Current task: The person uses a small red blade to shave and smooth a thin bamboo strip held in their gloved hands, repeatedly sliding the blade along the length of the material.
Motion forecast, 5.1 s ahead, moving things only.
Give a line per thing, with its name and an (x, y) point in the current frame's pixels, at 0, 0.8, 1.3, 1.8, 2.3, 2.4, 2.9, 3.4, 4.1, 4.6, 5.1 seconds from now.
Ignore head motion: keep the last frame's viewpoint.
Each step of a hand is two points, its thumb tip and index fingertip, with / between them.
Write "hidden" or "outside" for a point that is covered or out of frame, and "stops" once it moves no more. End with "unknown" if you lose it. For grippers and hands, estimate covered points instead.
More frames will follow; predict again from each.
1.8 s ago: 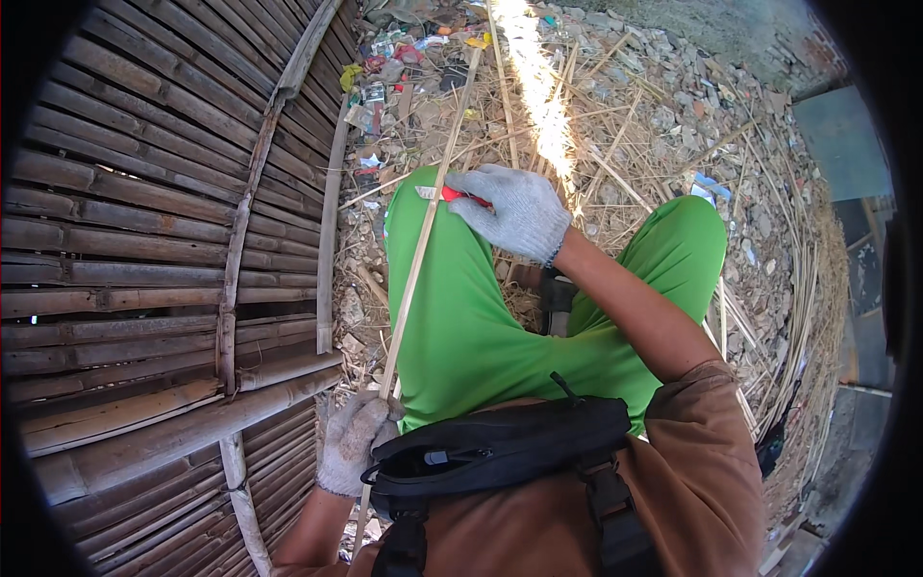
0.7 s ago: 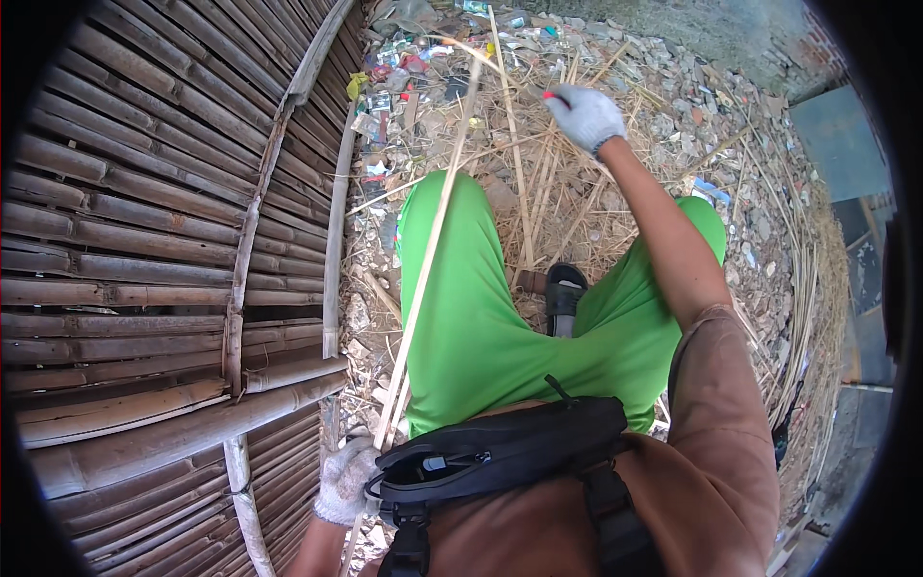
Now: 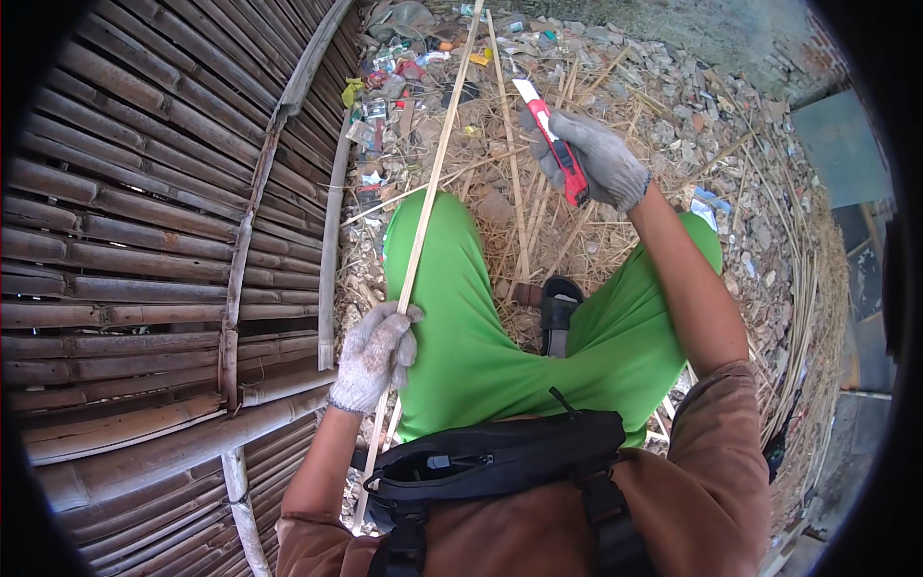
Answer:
thin bamboo strip: (412, 267) (432, 271) (424, 287) (422, 294) (421, 301) (419, 301) (421, 303) (416, 310) (425, 273) (440, 245) (429, 274)
red utility knife: (554, 141) (468, 222) (473, 193) (468, 205) (473, 217) (478, 203) (472, 209) (467, 206) (464, 211) (467, 216) (456, 221)
left hand: (401, 314)/(416, 318) (426, 299)/(434, 314) (415, 327)/(423, 340) (407, 356)/(418, 367) (404, 372)/(413, 381) (400, 376)/(410, 384) (402, 392)/(410, 398) (399, 427)/(400, 417) (426, 291)/(437, 302) (442, 252)/(451, 269) (430, 291)/(438, 306)
right hand: (552, 115)/(529, 126) (476, 229)/(491, 219) (478, 203)/(487, 195) (472, 216)/(483, 206) (477, 230)/(488, 219) (480, 216)/(489, 206) (476, 222)/(484, 210) (473, 217)/(481, 206) (466, 223)/(477, 211) (471, 226)/(486, 218) (462, 233)/(480, 228)

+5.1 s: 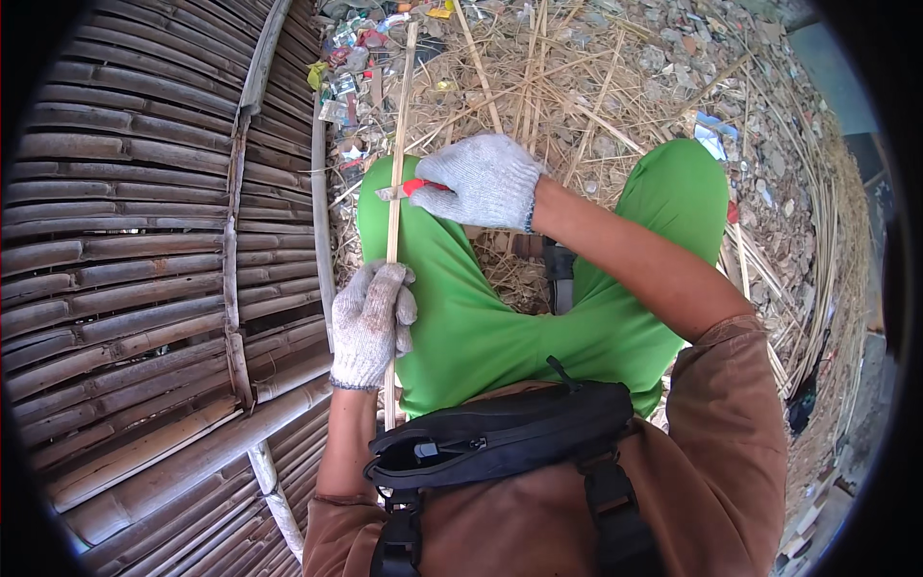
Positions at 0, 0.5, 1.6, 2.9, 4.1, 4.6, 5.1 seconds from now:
thin bamboo strip: (392, 248) (392, 274) (382, 271) (377, 277) (383, 290) (385, 286) (378, 307)
red utility knife: (415, 186) (422, 161) (409, 180) (415, 172) stops
left hand: (395, 266)/(409, 279) (390, 316)/(403, 331) (382, 296)/(398, 310) (380, 295)/(394, 310) (388, 315)/(401, 327) (390, 310)/(401, 321) (381, 349)/(393, 353)
right hand: (422, 198)/(444, 188) (428, 174)/(451, 169) (416, 190)/(434, 181) stops

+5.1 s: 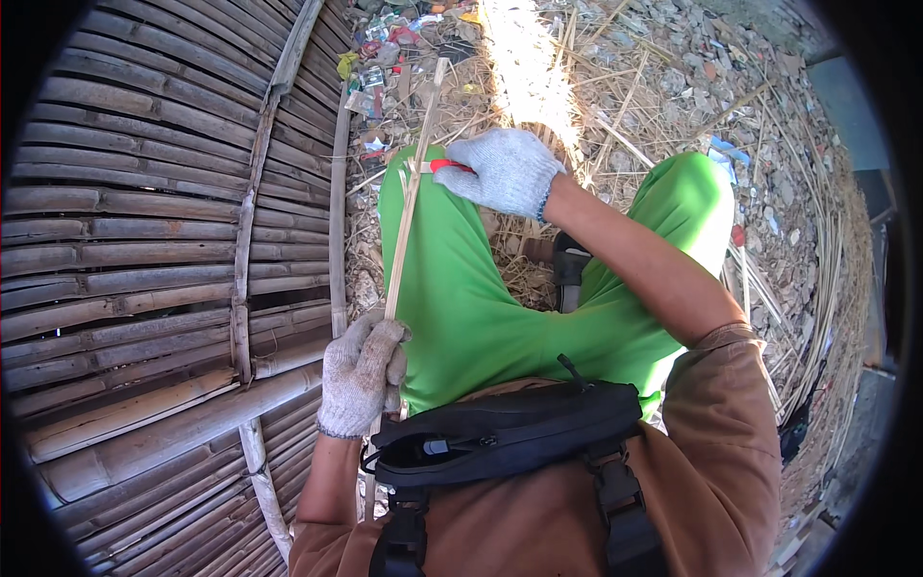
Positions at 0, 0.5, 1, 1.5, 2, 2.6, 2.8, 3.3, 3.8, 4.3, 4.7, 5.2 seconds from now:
thin bamboo strip: (395, 286) (392, 304) (336, 216) (365, 209) (401, 190) (429, 206) (421, 229) (420, 243) (418, 264) (415, 272) (417, 262) (412, 277)
red utility knife: (443, 166) (488, 97) (419, 150) (418, 123) (454, 93) (477, 92) (470, 152) (466, 161) (472, 158) (466, 170) stops
left hand: (394, 327)/(405, 333) (386, 387)/(395, 388) (344, 238)/(360, 238) (371, 227)/(381, 224) (404, 211)/(419, 211) (416, 248)/(430, 261) (415, 261)/(427, 275) (416, 267)/(427, 285) (419, 285)/(428, 303) (416, 294)/(427, 310) (417, 286)/(427, 305) (408, 311)/(419, 328)
right hand: (440, 178)/(464, 170) (481, 101)/(509, 108) (419, 149)/(448, 167) (426, 129)/(450, 138) (426, 109)/(446, 131) (453, 104)/(476, 112) (453, 156)/(498, 168) (445, 169)/(499, 181) (450, 167)/(505, 178) (447, 176)/(503, 186) (445, 180)/(502, 191) (445, 184)/(501, 192)

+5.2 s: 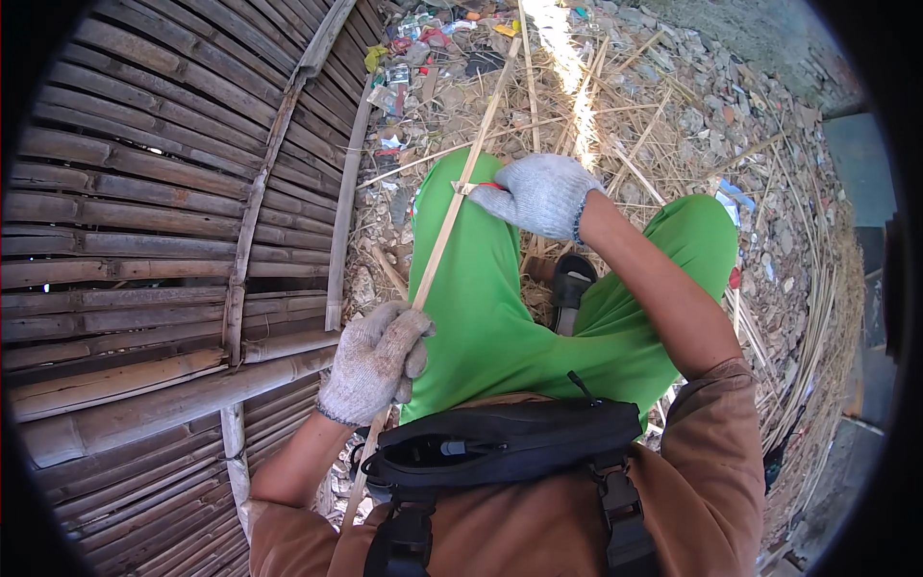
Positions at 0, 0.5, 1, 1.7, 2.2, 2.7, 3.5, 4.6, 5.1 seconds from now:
thin bamboo strip: (427, 283) (420, 295) (424, 298) (423, 298) (427, 297) (426, 300) (424, 309) (402, 128) (535, 119)
red utility knife: (489, 188) (495, 177) (506, 164) (505, 168) (495, 179) (494, 183) (504, 177) (560, 32) (705, 53)
left hand: (419, 316)/(427, 334) (406, 342)/(416, 357) (409, 338)/(418, 353) (408, 347)/(416, 362) (418, 330)/(427, 344) (419, 328)/(426, 345) (410, 353)/(419, 368) (410, 139)/(423, 145) (521, 107)/(533, 122)
right hand: (470, 195)/(520, 209) (474, 184)/(523, 198) (482, 172)/(529, 186) (483, 180)/(526, 191) (475, 189)/(529, 203) (473, 193)/(527, 207) (490, 186)/(534, 198) (529, 34)/(537, 56) (684, 27)/(680, 41)

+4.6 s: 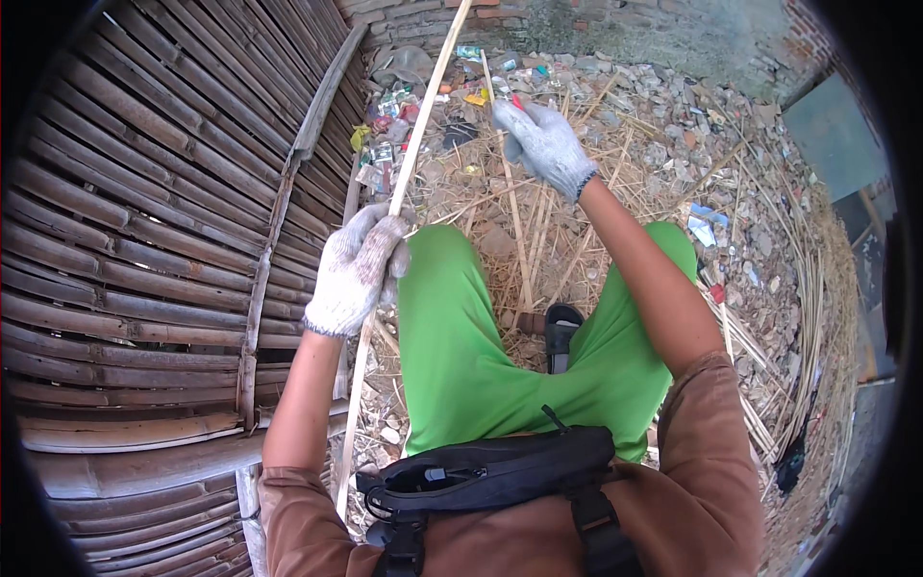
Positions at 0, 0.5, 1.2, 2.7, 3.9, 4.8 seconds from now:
thin bamboo strip: (394, 211) (508, 186) (347, 212) (387, 279) (392, 278) (375, 274)
red utility knife: (518, 105) (649, 91) (549, 170) (484, 263) (492, 260) (503, 254)
left hand: (401, 220)/(413, 224) (490, 181)/(504, 192) (362, 165)/(393, 163) (393, 234)/(432, 221) (398, 237)/(435, 220) (386, 232)/(424, 218)
right hand: (492, 113)/(501, 129) (628, 72)/(626, 87) (539, 171)/(540, 196) (486, 266)/(498, 275) (489, 266)/(502, 275) (500, 260)/(510, 277)

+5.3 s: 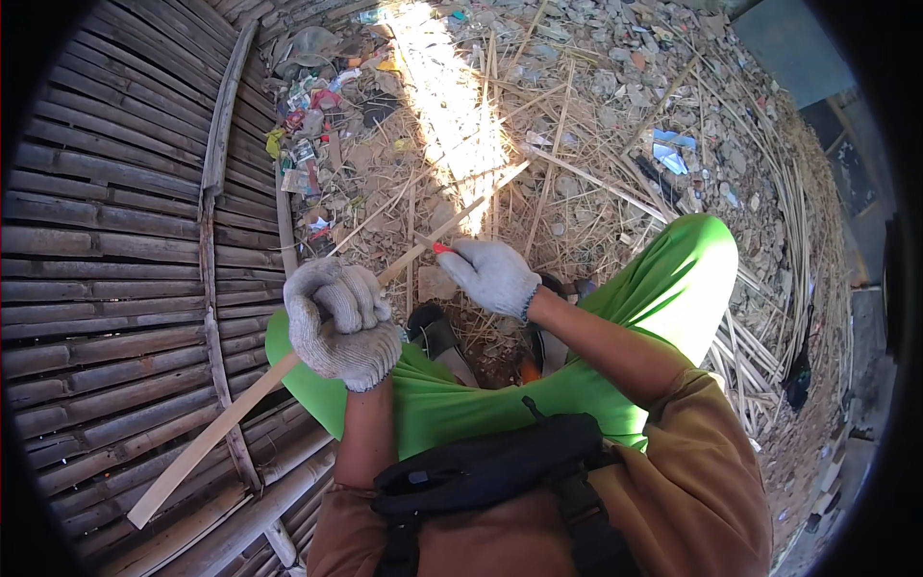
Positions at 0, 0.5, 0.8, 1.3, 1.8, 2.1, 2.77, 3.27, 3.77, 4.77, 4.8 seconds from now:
thin bamboo strip: (291, 359) (297, 352) (309, 375) (319, 376) (333, 378) (327, 385) (337, 386) (306, 374) (299, 384) (324, 368) (319, 373)
red utility knife: (441, 248) (428, 258) (421, 268) (442, 244) (434, 249) (464, 232) (461, 237) (483, 213) (423, 254) (490, 227) (495, 231)
left hand: (287, 302)/(327, 259) (313, 314)/(348, 274) (357, 345)/(364, 300) (367, 354)/(380, 309) (394, 352)/(397, 319) (387, 352)/(395, 321) (404, 359)/(408, 323) (363, 359)/(369, 344) (345, 355)/(349, 358) (271, 455)/(284, 443) (260, 463)/(272, 453)
right hand: (441, 257)/(459, 267) (430, 270)/(444, 278) (428, 280)/(448, 284) (447, 248)/(469, 258) (435, 260)/(459, 269) (458, 243)/(486, 252) (453, 252)/(481, 260) (474, 220)/(497, 235) (414, 273)/(451, 276) (482, 233)/(499, 234) (488, 231)/(508, 234)

